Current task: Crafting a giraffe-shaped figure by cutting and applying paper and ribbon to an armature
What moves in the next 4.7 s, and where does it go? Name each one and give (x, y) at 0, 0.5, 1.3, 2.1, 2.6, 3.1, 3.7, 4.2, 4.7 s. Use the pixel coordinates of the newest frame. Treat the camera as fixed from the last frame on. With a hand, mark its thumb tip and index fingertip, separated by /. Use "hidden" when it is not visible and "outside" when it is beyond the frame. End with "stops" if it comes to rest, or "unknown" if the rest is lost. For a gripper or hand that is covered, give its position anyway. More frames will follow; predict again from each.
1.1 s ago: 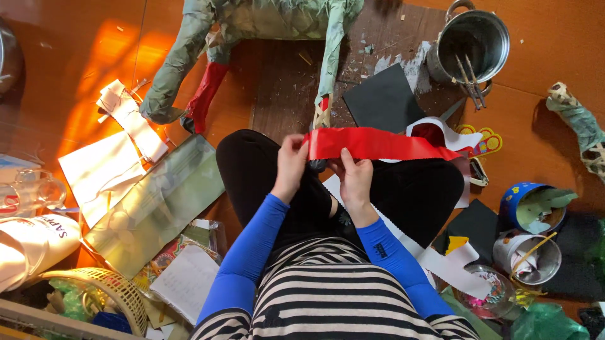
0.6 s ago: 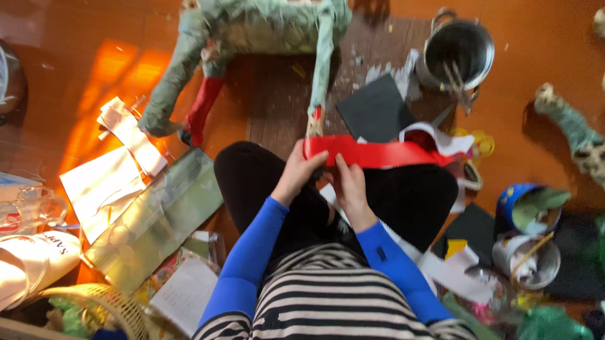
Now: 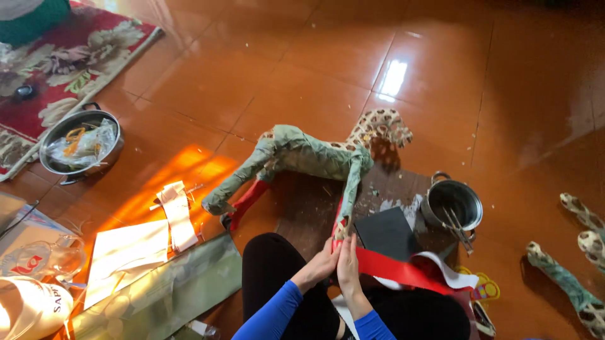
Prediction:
red ribbon strip with white back: (392, 269) (382, 275) (355, 237) (386, 251) (387, 263) (339, 251) (349, 223) (357, 235) (338, 236)
paper-covered woven giraffe figure: (317, 158) (315, 161) (303, 170) (302, 168) (308, 166) (302, 165) stops
left hand: (340, 244)/(340, 239) (342, 256)/(333, 237) (388, 222)/(412, 213) (351, 261)/(337, 239) (349, 260)/(339, 248) (352, 268)/(329, 230) (388, 232)/(403, 202) (346, 242)/(330, 227) (340, 242)/(332, 235)
right hand: (347, 240)/(352, 234) (340, 234)/(331, 235) (333, 252)/(341, 236) (419, 248)/(420, 248) (348, 236)/(338, 243) (339, 233)/(331, 235) (343, 238)/(353, 234) (377, 235)/(366, 239) (345, 222)/(335, 232)

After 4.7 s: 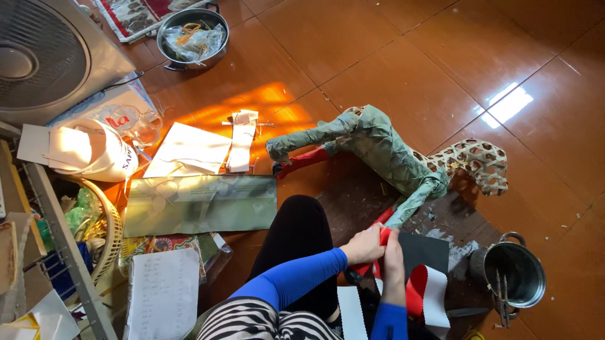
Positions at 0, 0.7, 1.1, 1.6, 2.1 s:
red ribbon strip with white back: (384, 240) (395, 188) (405, 247) (388, 246) (383, 209)
paper-covered woven giraffe figure: (391, 155) (392, 149) (390, 161) (396, 164) (398, 167)
left hand: (384, 247)/(378, 235) (405, 203)/(406, 177) (392, 232)/(391, 214) (376, 250)/(375, 221) (388, 221)/(396, 187)
right hand: (398, 230)/(381, 233) (387, 229)/(408, 225) (388, 243)/(378, 247) (386, 229)/(379, 225) (395, 224)/(389, 222)

